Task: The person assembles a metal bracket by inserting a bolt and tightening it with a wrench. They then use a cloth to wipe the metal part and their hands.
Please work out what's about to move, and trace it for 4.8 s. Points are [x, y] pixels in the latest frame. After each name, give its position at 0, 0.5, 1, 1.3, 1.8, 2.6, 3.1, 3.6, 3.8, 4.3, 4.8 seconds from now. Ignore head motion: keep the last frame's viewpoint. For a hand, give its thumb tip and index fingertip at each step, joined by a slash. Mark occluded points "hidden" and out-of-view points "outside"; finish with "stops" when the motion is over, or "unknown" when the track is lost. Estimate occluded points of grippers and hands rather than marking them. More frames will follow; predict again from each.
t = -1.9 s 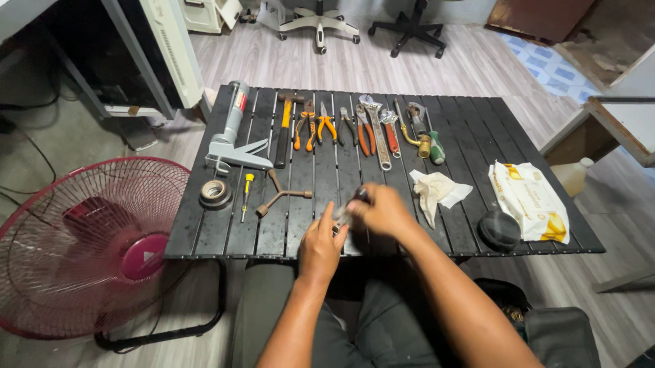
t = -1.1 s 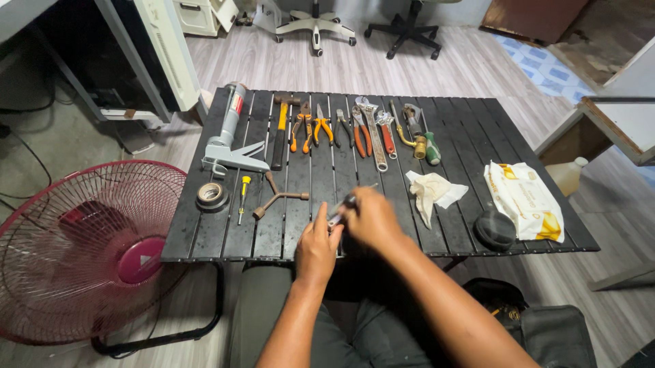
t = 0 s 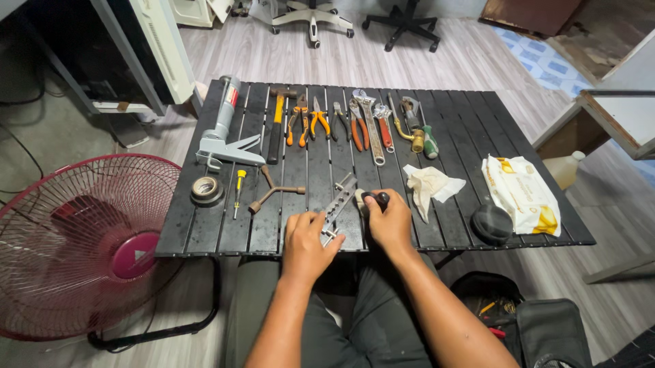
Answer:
silver metal bar with holes and clamp bolt: [338, 205] [344, 201] [340, 209] [345, 212] [346, 210] [349, 208] [346, 213] [341, 213] [345, 207] [342, 211] [351, 211]
small brush with black handle: [372, 198] [339, 211] [344, 209] [361, 183] [346, 207] [373, 182] [363, 213] [360, 201] [344, 206] [374, 189] [387, 193]
left hand: [340, 237]/[324, 214] [325, 223]/[321, 218] [336, 240]/[331, 228] [337, 238]/[340, 228] [338, 239]/[339, 227] [335, 236]/[336, 226] [335, 233]/[333, 224] [335, 236]/[327, 221] [336, 237]/[331, 222] [333, 233]/[325, 221] [337, 235]/[329, 215]
right hand: [369, 198]/[376, 195] [334, 213]/[339, 208] [337, 218]/[345, 214] [351, 189]/[362, 186] [343, 214]/[353, 209] [371, 180]/[382, 180] [358, 208]/[366, 214] [352, 204]/[356, 201] [340, 210]/[348, 203] [370, 190]/[379, 182] [359, 213]/[373, 176]

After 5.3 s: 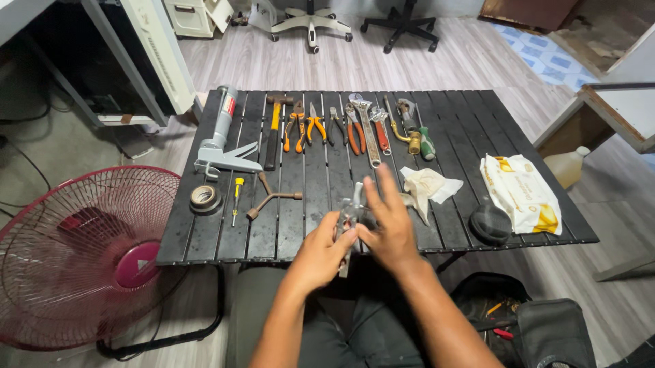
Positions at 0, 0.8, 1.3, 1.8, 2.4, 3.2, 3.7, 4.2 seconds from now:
silver metal bar with holes and clamp bolt: [348, 225] [346, 219] [349, 229] [351, 230] [349, 225] [356, 233] [324, 209] [357, 224]
left hand: [354, 234]/[350, 229] [349, 232]/[345, 218] [357, 237]/[359, 230] [355, 243]/[355, 227] [352, 241]/[350, 222] [358, 249]/[362, 231] [333, 205]/[326, 199] [364, 235]/[354, 207]
right hand: [356, 224]/[361, 182] [373, 205]/[373, 230] [374, 205]/[359, 206] [372, 221]/[384, 222] [371, 244]/[366, 241] [384, 197]/[376, 217] [345, 244]/[339, 222] [362, 226]/[353, 216]

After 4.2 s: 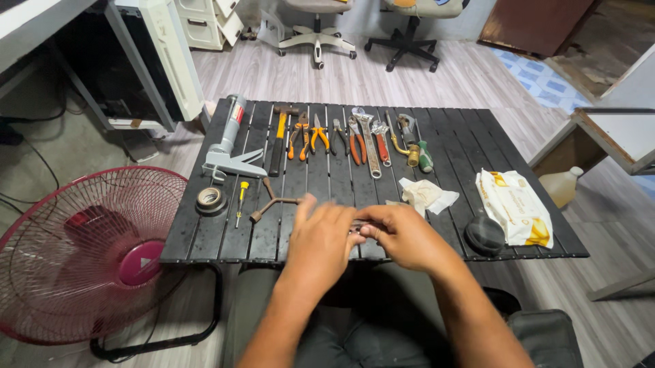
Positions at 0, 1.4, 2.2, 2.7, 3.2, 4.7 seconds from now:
silver metal bar with holes and clamp bolt: [357, 227] [345, 209] [340, 205] [349, 214] [359, 217] [357, 212]
left hand: [364, 237]/[355, 210] [351, 217]/[345, 213] [347, 208]/[342, 204] [353, 219]/[351, 216] [358, 226]/[353, 218] [355, 224]/[355, 210]
right hand: [362, 229]/[354, 220] [359, 236]/[352, 227] [365, 230]/[361, 220] [362, 224]/[365, 187] [382, 194]/[370, 193] [374, 190]/[367, 212]

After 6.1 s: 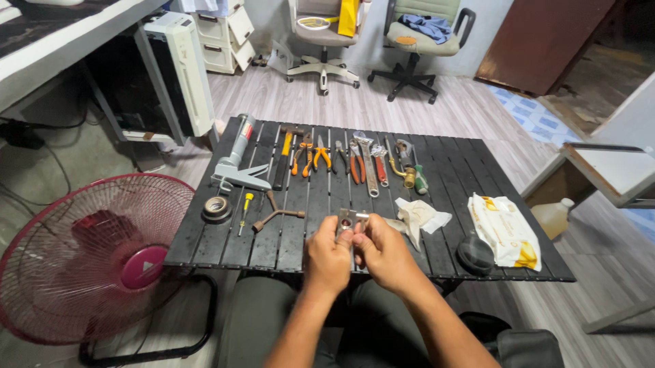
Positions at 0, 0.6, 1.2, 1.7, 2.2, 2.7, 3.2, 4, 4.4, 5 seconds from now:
silver metal bar with holes and clamp bolt: [350, 226] [349, 212] [343, 217] [324, 232] [334, 225] [335, 224] [341, 217] [333, 223] [329, 229] [337, 222]
stained off-white cloth: [416, 217] [407, 208] [370, 207] [357, 211] [359, 210] [357, 207] [402, 186] [359, 203] [357, 204] [358, 210]
white wet wipe: [438, 221] [406, 212] [383, 205] [394, 220] [388, 203] [415, 212] stops
left hand: [349, 228]/[348, 224] [355, 220]/[348, 208] [338, 234]/[329, 212] [322, 235]/[321, 227] [322, 237]/[320, 228] [323, 237]/[322, 227] [323, 235]/[322, 227] [323, 235]/[322, 227] [324, 236]/[322, 228] [340, 226]/[338, 197]
right hand: [353, 234]/[353, 235] [412, 204]/[412, 193] [376, 223]/[375, 211] [338, 243]/[330, 224] [376, 223]/[384, 208] [366, 211]/[370, 209] [415, 184]/[432, 170] [353, 226]/[353, 221] [349, 232]/[341, 214] [350, 229]/[352, 212]

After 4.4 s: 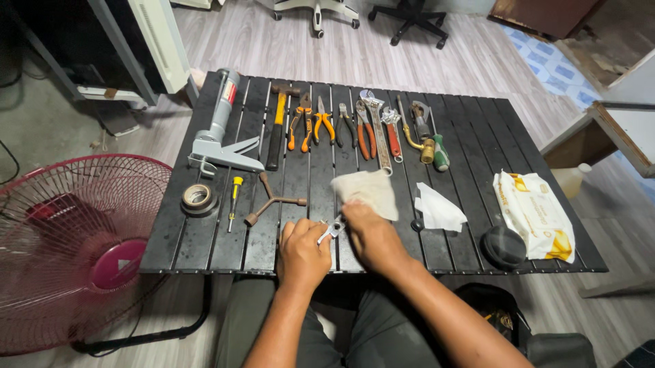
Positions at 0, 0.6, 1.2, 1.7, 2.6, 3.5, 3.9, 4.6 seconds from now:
silver metal bar with holes and clamp bolt: [335, 229] [346, 224] [350, 218] [353, 213] [341, 229] [344, 222] [340, 223] [353, 213]
stained off-white cloth: [366, 193] [368, 203] [366, 234] [343, 221] [349, 219] [353, 216] hidden hidden
left hand: [329, 237]/[327, 227] [349, 230]/[347, 194] [357, 219]/[356, 213] [343, 238]/[338, 221] [345, 239]/[339, 223] [338, 232]/[334, 224] [337, 243]/[322, 215] [326, 238]/[322, 210]
right hand: [357, 227]/[348, 207] [360, 229]/[361, 206] [383, 217]/[367, 209] [349, 232]/[340, 216] [354, 225]/[351, 214] [358, 224]/[354, 216] [345, 232]/[340, 226] [337, 246]/[328, 240]

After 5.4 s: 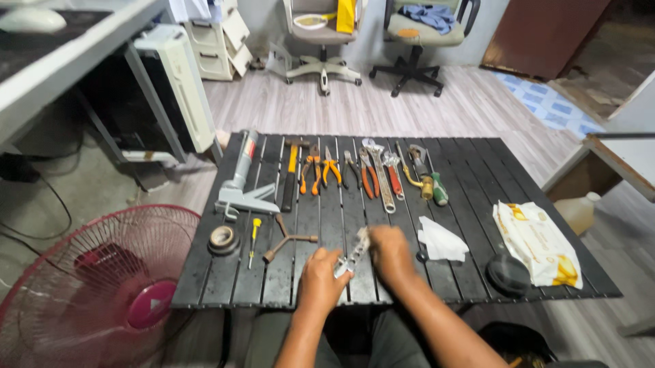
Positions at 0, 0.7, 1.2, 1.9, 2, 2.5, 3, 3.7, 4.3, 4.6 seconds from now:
silver metal bar with holes and clamp bolt: [353, 255] [352, 258] [353, 259] [352, 260] [359, 251] [357, 254] [342, 266] [348, 265] [358, 253] [347, 264]
stained off-white cloth: [364, 235] [359, 242] [360, 234] [359, 237] [349, 267] [369, 228] [343, 257] [349, 267] [346, 269] hidden
right hand: [375, 242]/[368, 237] [363, 256]/[358, 245] [367, 240]/[366, 232] [363, 245]/[361, 240] [353, 273]/[348, 268] [374, 233]/[373, 227] [348, 260]/[347, 254] [354, 271]/[350, 264] [352, 275]/[350, 270] [351, 263]/[346, 259]

